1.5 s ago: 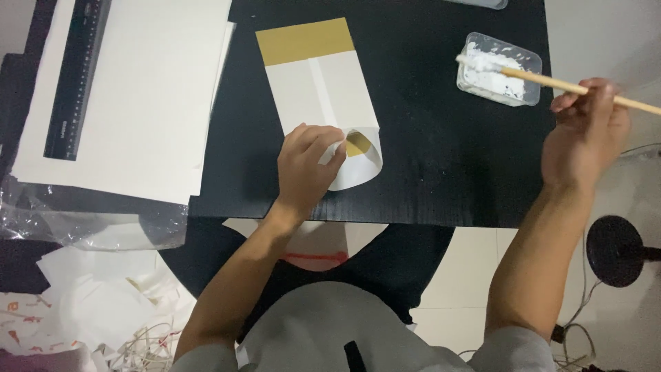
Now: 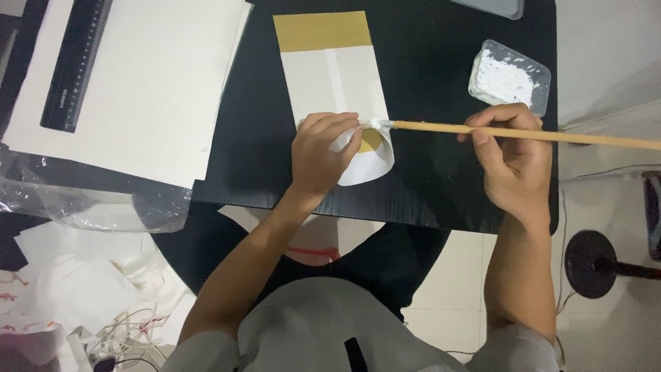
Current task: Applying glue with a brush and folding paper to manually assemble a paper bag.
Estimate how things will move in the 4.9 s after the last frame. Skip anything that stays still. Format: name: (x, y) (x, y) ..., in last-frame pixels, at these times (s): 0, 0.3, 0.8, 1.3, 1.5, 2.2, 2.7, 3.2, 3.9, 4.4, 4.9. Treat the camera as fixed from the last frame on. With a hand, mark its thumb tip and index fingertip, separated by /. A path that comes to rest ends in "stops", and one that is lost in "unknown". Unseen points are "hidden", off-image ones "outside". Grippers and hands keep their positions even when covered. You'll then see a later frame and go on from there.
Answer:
wooden-handled glue brush: (525, 134) (521, 135) (519, 138) (535, 139) (540, 142) (600, 104) (574, 119) (576, 122) (570, 125) stops
left hand: (362, 130)/(360, 120) (363, 131)/(358, 119) (362, 130)/(359, 120) (368, 131)/(361, 115) (370, 132)/(365, 119) (370, 131)/(365, 131) (369, 138)/(361, 133) (367, 137)/(365, 131) (324, 111)/(325, 109) (310, 124)/(319, 123) (308, 131)/(318, 138)
right hand: (478, 126)/(474, 122) (471, 126)/(467, 124) (470, 132)/(466, 129) (521, 133)/(517, 128) (525, 135)/(521, 130) (598, 101)/(594, 108) (562, 111)/(554, 116) (564, 115)/(556, 119) (554, 120)/(553, 126) (494, 153)/(488, 153) (353, 185)/(342, 164)

